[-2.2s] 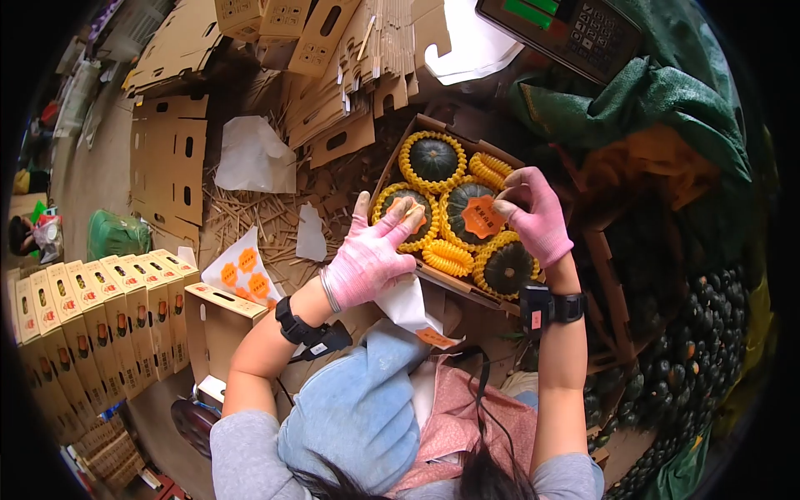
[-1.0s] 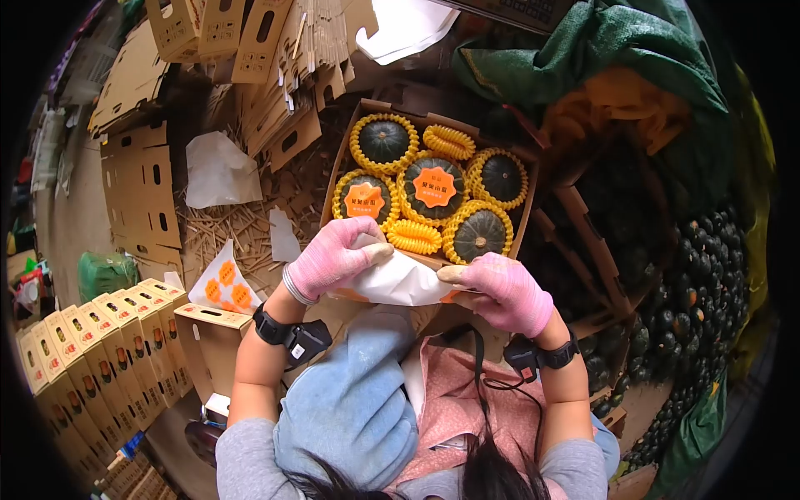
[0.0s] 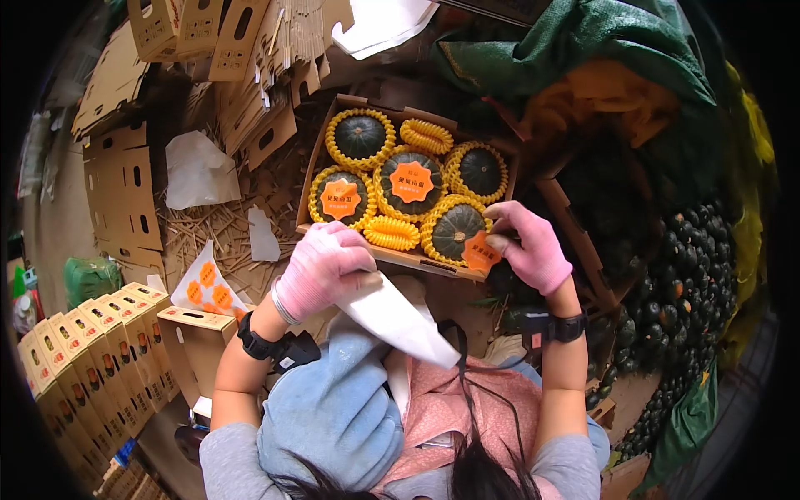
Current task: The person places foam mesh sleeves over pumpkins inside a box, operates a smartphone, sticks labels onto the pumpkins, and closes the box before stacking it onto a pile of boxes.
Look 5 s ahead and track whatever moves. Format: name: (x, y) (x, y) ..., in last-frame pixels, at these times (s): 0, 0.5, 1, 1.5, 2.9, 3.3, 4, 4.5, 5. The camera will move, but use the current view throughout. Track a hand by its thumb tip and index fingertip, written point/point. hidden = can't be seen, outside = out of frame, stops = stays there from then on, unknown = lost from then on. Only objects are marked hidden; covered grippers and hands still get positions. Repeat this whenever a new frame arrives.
white sheet of orange labels: (395, 319) (416, 344) (432, 263) (393, 260) (403, 283) (407, 279) (376, 267) (371, 265) (221, 285)
orange flower-shaped label: (481, 251) (460, 236) stops
orange flower-shaped label: hidden hidden hidden hidden (385, 251) (386, 248) (377, 138) (350, 133) (356, 135)
left hand: (369, 280)/(365, 273) (416, 303)/(414, 297) (389, 228)/(384, 236) (349, 188)/(337, 169) (333, 233)/(332, 229) (332, 234)/(332, 226) (310, 224)/(307, 218) (279, 242)/(278, 231) (211, 254)/(184, 258)
right hand: (489, 253)/(488, 231) (463, 232)/(468, 205) (517, 293)/(529, 214) (466, 281)/(457, 262) (484, 161)/(507, 139) (494, 183)/(500, 169) (393, 139)/(401, 112) (368, 133)/(359, 117) (431, 214)/(428, 197)

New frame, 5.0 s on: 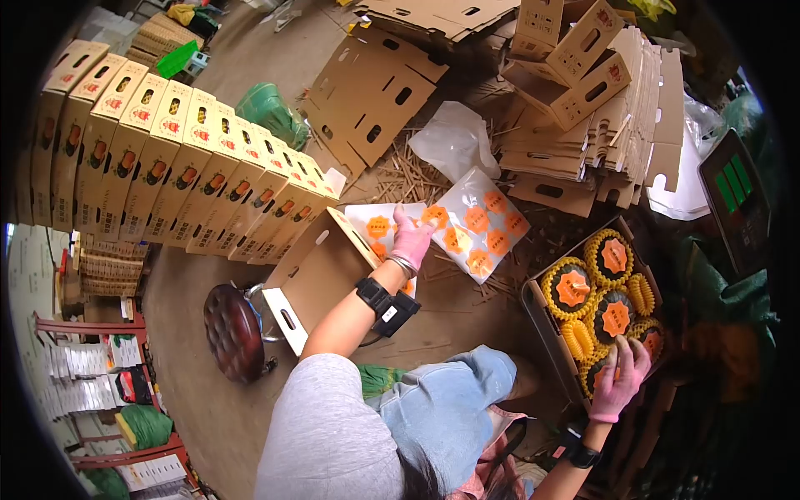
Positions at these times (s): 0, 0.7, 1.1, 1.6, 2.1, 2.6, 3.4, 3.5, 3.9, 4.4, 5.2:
white sheet of orange labels: (381, 235) (394, 284) stops
cardboard tray box of sleeved pumpkins: (602, 312) (602, 312) (602, 312) (602, 312) (602, 312) (602, 312) (602, 312) (602, 312) (555, 366) (542, 382) hidden
printed pumpkin box lid: (319, 278) (317, 277) (321, 277) (332, 235) (657, 298) (650, 443) (627, 336) (632, 339) (630, 342) (612, 354) (592, 346)
left hand: (431, 220)/(403, 197) (358, 260)/(361, 267) (335, 313)/(332, 304) (239, 231)/(263, 231) (492, 239)/(552, 250) (599, 310)/(633, 286) (628, 226)/(624, 221) (637, 213)/(621, 228) (644, 208)/(628, 233) (599, 244)/(593, 248) (584, 242)/(556, 258)
right hand: (616, 352)/(622, 339) (569, 423)/(578, 413) (564, 451)/(572, 444) (554, 469)/(562, 463) (541, 432)/(562, 408) (589, 490)/(622, 450) (637, 407)/(635, 383) (640, 407)/(636, 381) (622, 425)/(597, 406) (613, 433)/(599, 403) (611, 415)/(590, 405)

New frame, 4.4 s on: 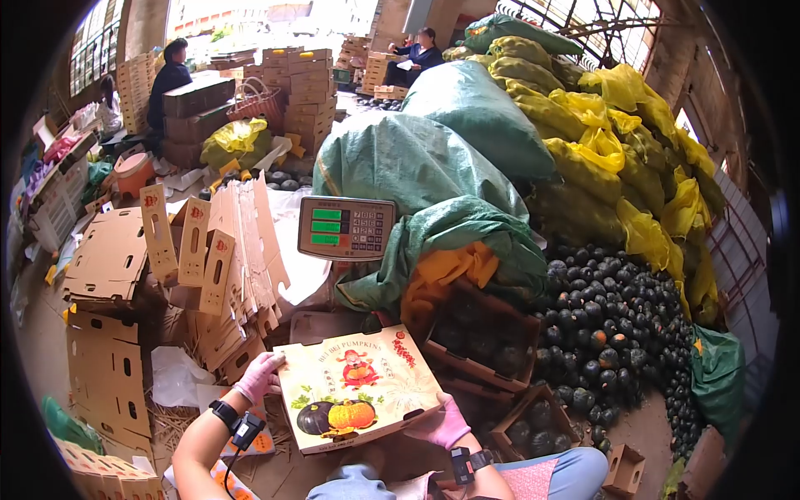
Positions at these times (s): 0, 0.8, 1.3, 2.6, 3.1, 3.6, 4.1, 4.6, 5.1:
printed pumpkin box lid: (358, 384) (341, 397) stops
left hand: (280, 356)/(285, 359) (271, 364)/(276, 386) (265, 366)/(274, 382) (263, 378)/(274, 380) (263, 378)/(274, 381) (264, 378)/(276, 381) (287, 415)/(302, 421) (295, 438)/(309, 435) (302, 451)/(315, 455)
right hand: (439, 393)/(414, 400) (417, 394)/(403, 409) (409, 398)/(402, 407) (407, 401)/(403, 406) (408, 400)/(400, 408) (406, 399)/(400, 409) (403, 395)/(400, 402) (405, 393)/(405, 400) (398, 397)/(407, 403)

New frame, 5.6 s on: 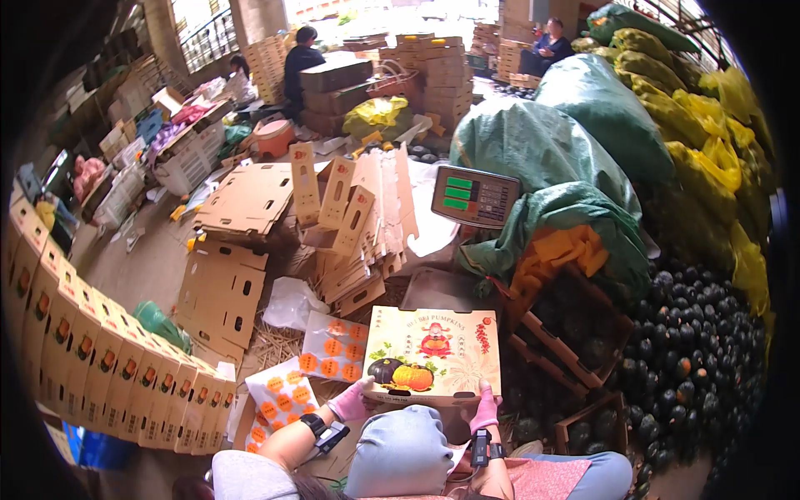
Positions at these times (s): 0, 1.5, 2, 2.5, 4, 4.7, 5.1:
printed pumpkin box lid: (432, 351) (438, 355) (436, 352) (437, 353) (439, 352) (430, 348) (440, 323)
left hand: (371, 377)/(385, 388) (391, 323)/(375, 330) (374, 319)/(356, 317) (375, 320)/(359, 319) (379, 327)/(357, 323) (372, 375)/(378, 377) (362, 392)/(358, 352)
right hand: (483, 380)/(488, 388) (485, 358)/(496, 367) (489, 354)/(500, 370) (490, 354)/(496, 370) (490, 354)/(494, 370) (481, 368)/(472, 373) (497, 383)/(477, 366)

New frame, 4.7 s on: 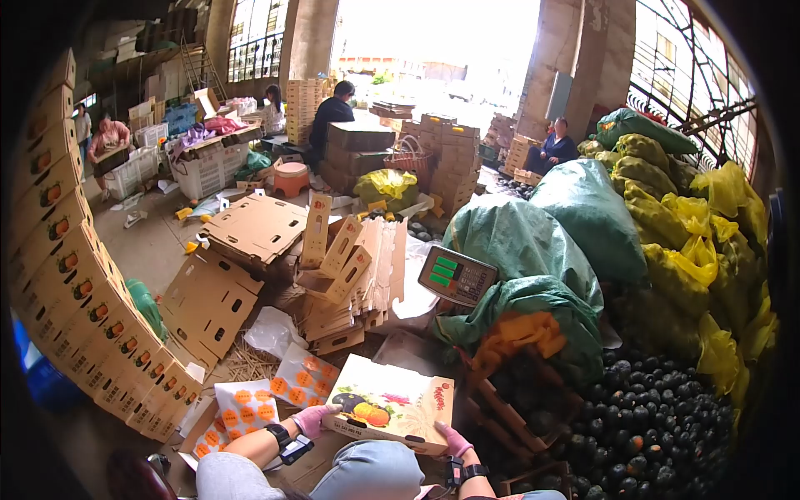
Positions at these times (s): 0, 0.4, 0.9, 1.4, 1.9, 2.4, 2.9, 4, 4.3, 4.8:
printed pumpkin box lid: (391, 400) (406, 377) (439, 300) hidden hidden hidden hidden hidden hidden hidden
left hand: (338, 407)/(342, 411) (335, 409)/(336, 378) (367, 442)/(362, 386) unknown
right hand: (436, 421)/(427, 426) (450, 429)/(433, 416) (456, 413)/(477, 394) (355, 323)/(400, 242) (554, 280)/(568, 270) (538, 305)/(545, 296) (595, 347)/(594, 341) (593, 349)/(589, 348) (519, 353)/(516, 363) (461, 413)/(471, 408)

